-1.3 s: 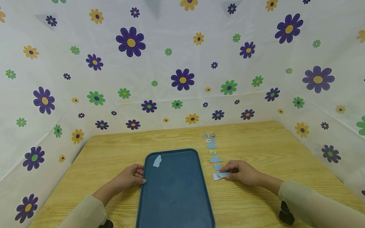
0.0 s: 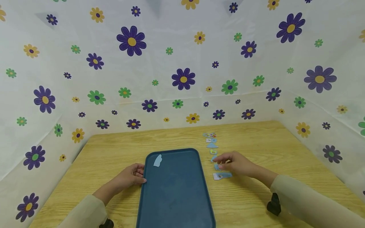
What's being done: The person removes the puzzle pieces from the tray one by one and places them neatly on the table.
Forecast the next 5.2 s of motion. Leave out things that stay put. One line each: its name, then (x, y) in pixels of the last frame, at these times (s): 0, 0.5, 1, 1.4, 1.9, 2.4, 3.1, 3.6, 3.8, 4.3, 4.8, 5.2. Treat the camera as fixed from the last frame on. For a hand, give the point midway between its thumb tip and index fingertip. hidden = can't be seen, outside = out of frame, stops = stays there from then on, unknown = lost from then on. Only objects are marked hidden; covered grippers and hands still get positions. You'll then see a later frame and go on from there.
right hand: (216, 162) (199, 156) (179, 153) (166, 154) (160, 156) (158, 157) (159, 159) (159, 161) (159, 161) (158, 161) (159, 160) (160, 159)

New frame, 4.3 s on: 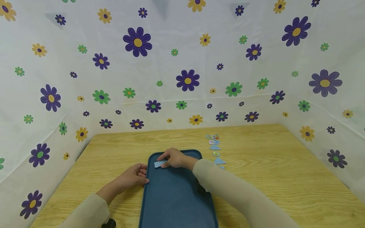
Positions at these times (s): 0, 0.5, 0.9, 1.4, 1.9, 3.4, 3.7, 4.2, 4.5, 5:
plain light blue puzzle piece: (161, 163) (162, 162) (163, 161) (165, 161) (170, 163) (214, 173) (222, 178) (228, 184) (228, 187) (229, 188)
right hand: (161, 162) (162, 160) (163, 160) (165, 159) (170, 161) (212, 172) (220, 175) (225, 182) (226, 184) (226, 186)

